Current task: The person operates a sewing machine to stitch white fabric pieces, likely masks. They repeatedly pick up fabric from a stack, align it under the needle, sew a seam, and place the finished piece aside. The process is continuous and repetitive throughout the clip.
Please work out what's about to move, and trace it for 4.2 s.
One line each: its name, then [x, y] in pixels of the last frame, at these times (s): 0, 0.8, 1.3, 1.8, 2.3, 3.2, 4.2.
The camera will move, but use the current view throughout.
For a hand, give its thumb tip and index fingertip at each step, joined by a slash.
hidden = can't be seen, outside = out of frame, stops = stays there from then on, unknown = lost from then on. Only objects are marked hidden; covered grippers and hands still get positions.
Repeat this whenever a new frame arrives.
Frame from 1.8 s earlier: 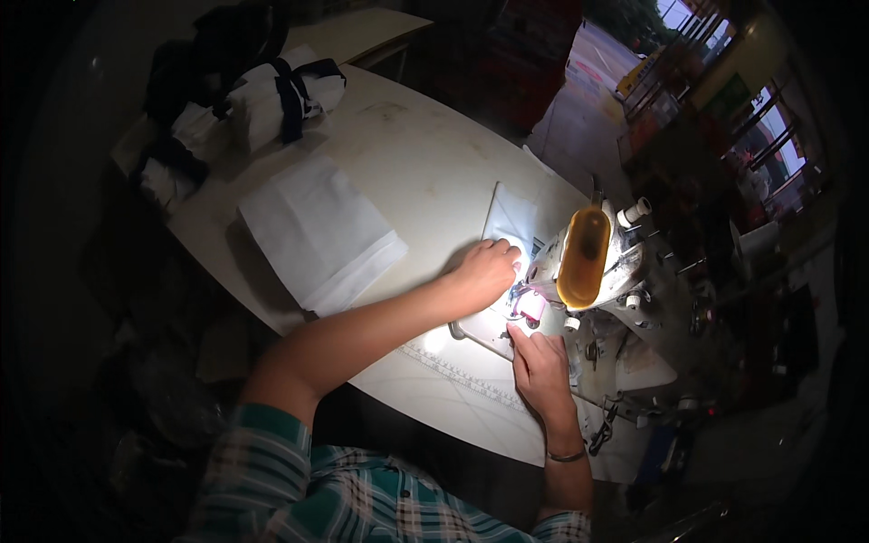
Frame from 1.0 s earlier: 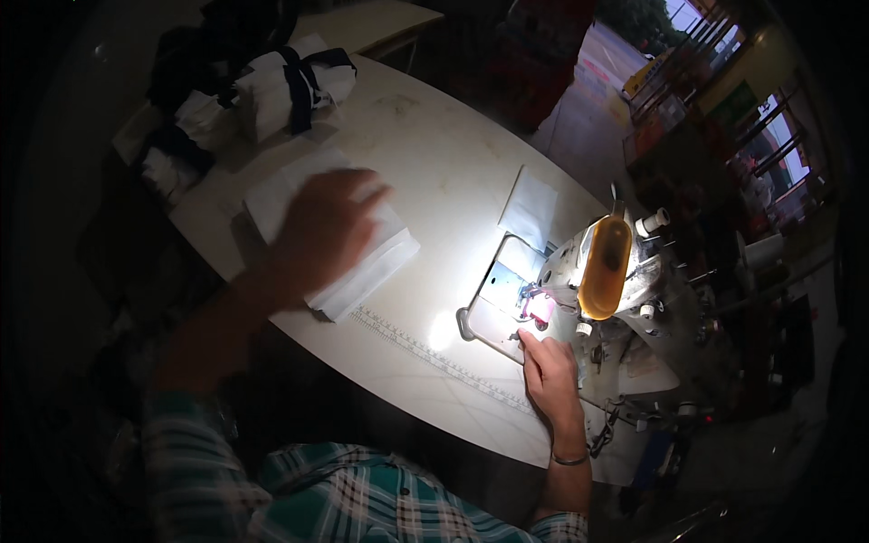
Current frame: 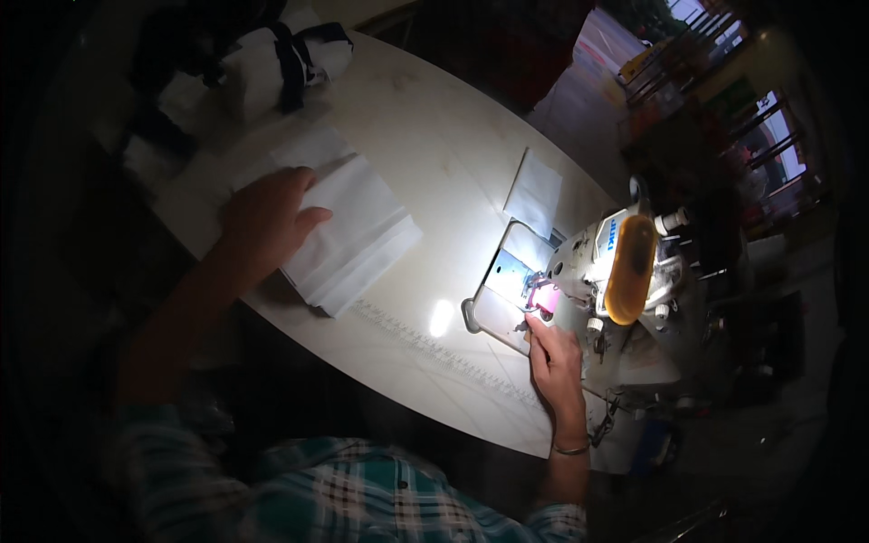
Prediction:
white fabric piece: [345, 225] [445, 345] [435, 337] [432, 342] [430, 338] [456, 325] [469, 296]
left hand: [317, 211]/[306, 184] [490, 317]/[499, 297] [481, 307]/[480, 297] [500, 306]/[489, 301] [500, 305]/[487, 301] [484, 320]/[503, 306] [480, 350]/[491, 331]
right hand: [532, 338]/[527, 317] [526, 339]/[520, 323] [504, 343]/[496, 325] [506, 345]/[498, 329] [514, 345]/[507, 329] [520, 329]/[508, 305] [522, 330]/[512, 307]

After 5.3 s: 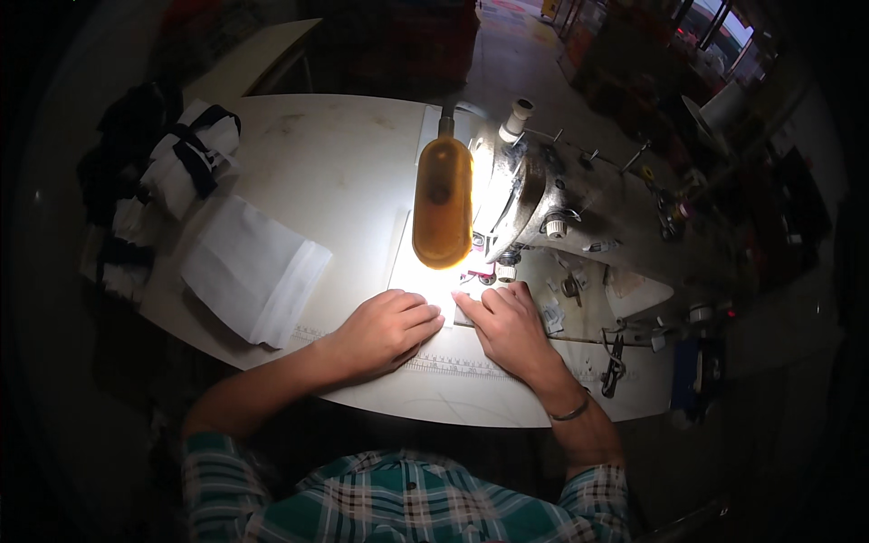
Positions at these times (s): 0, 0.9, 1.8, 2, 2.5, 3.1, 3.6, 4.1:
white fabric piece: [425, 274] [414, 241] [418, 210] [421, 205] [438, 173] [422, 165] stops
left hand: [426, 337]/[442, 320] [431, 303]/[440, 289] [424, 271]/[432, 267] [426, 267]/[434, 264] [449, 227]/[457, 209] [215, 235]/[213, 227] [207, 243]/[202, 240] [265, 254]/[249, 245]

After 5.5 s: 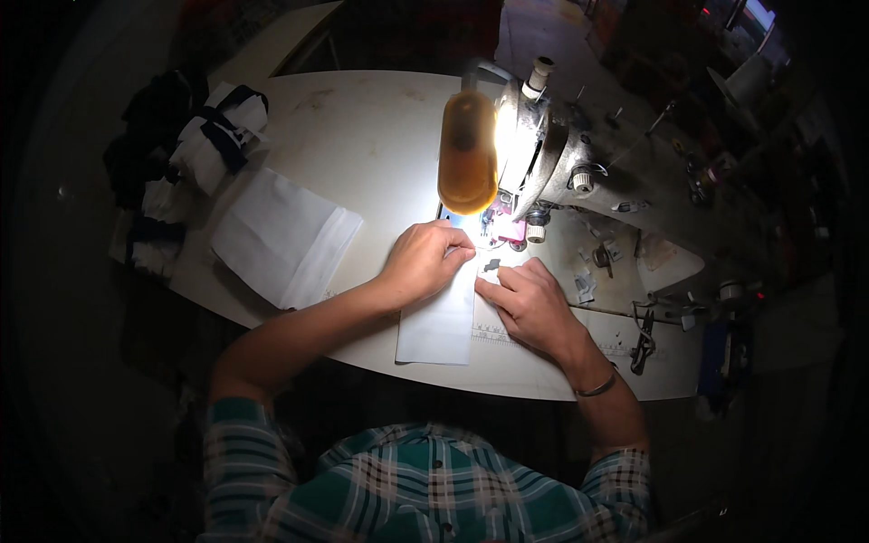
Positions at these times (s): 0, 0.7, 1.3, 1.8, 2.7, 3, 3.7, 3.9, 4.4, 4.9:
white fabric piece: [437, 307] [434, 307] [453, 286] [453, 274] [450, 260] [450, 262] [454, 236] [453, 232] [442, 205] [442, 191]
left hand: [468, 253]/[463, 249] [461, 254]/[457, 245] [462, 271]/[478, 250] [465, 264]/[478, 244] [451, 323]/[466, 309] [451, 324]/[466, 312] [458, 300]/[472, 283] [459, 292]/[474, 275] [458, 272]/[474, 255] [460, 258]/[474, 240]
right hand: [493, 298]/[476, 286] [494, 295]/[472, 277] [506, 276]/[486, 256] [508, 275]/[486, 252] [508, 276]/[489, 251] [505, 283]/[484, 260] stops

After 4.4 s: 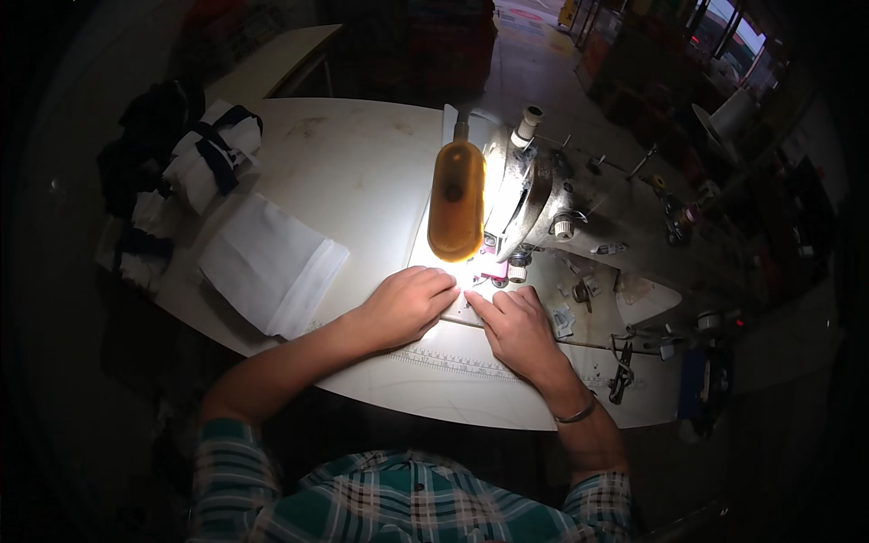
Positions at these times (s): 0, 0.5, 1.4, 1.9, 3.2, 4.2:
white fabric piece: [428, 242] [428, 227] [442, 205] [446, 185] [435, 167] [435, 167]
white fabric piece: [273, 265] [273, 265] [273, 265] [273, 265] [329, 284] [409, 333]
left hand: [441, 305]/[456, 290] [443, 292]/[457, 275] [444, 261]/[448, 257] [446, 237]/[458, 216] [340, 285]/[334, 275] [426, 284]/[424, 278]
right hand: [486, 316]/[467, 296] [486, 317]/[467, 296] [488, 316]/[470, 295] [492, 315]/[474, 295] [490, 319]/[473, 297] [474, 327]/[449, 310]

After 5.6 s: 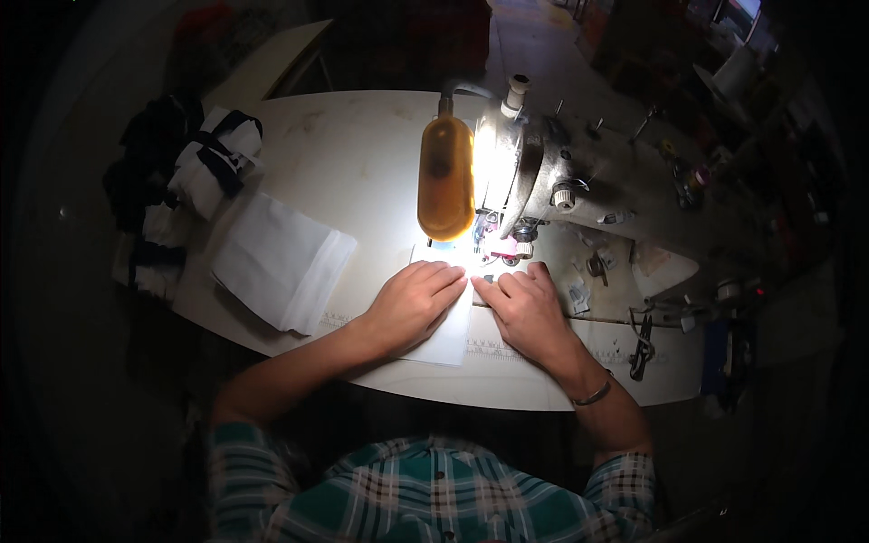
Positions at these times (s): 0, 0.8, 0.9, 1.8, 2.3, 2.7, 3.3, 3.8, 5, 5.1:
white fabric piece: [443, 310] [448, 284] [447, 279] [444, 257] [437, 237] [433, 218] [434, 199] [447, 182] [460, 151] [458, 152]
left hand: [451, 298]/[464, 278] [460, 303]/[469, 289] [459, 310]/[468, 298] [451, 314]/[459, 302] [453, 297]/[466, 281] [457, 281]/[467, 267] [452, 265]/[466, 248] [464, 245]/[465, 241] [499, 165]/[495, 157] [490, 158]/[484, 152]
right hand: [496, 297]/[475, 280] [504, 290]/[483, 271] [504, 289]/[483, 271] [502, 292]/[480, 272] [496, 295]/[477, 280] [501, 291]/[481, 273] [501, 294]/[482, 270] [504, 293]/[486, 272] [512, 296]/[492, 275] [512, 295]/[493, 275]

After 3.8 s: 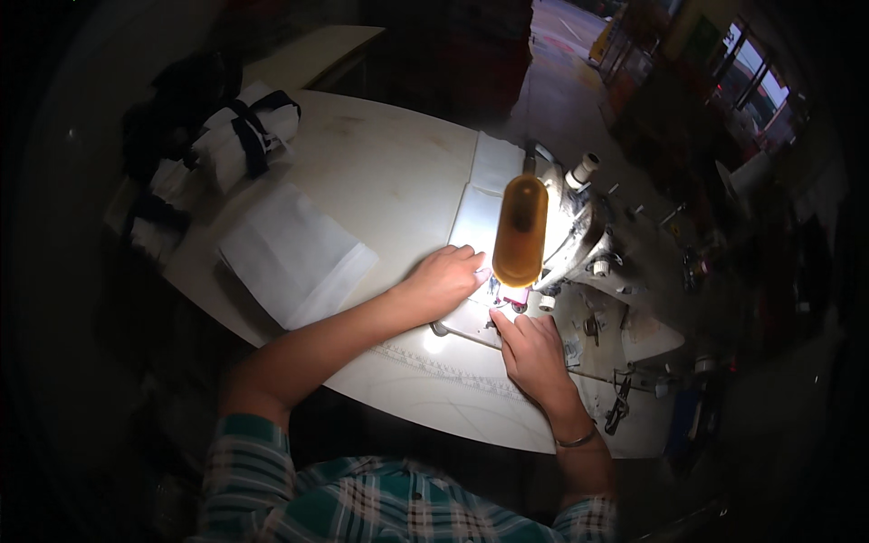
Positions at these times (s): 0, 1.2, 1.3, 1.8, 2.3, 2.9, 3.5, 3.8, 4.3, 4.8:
white fabric piece: [478, 223] [486, 193] [485, 193] [486, 203] [479, 201] [481, 210] [481, 210] [481, 210] [481, 210] hidden
white fabric piece: [296, 255] [296, 255] [296, 255] [296, 255] [296, 255] [310, 248] [311, 259] [336, 274] [441, 346] [424, 345]
left hand: [474, 284]/[474, 280] [517, 215]/[514, 206] [511, 206]/[506, 199] [498, 202]/[507, 192] [479, 214]/[490, 197] [246, 219]/[244, 215] [302, 243]/[287, 222] [345, 272]/[336, 257] [447, 317]/[450, 292] [457, 300]/[458, 293]
right hand: [503, 336]/[491, 313] [510, 340]/[497, 317] [511, 339]/[498, 317] [513, 334]/[501, 314] [512, 340]/[497, 322] outside [470, 537]/[441, 522] [519, 360]/[500, 351] [505, 335]/[487, 318] [488, 343]/[471, 327]

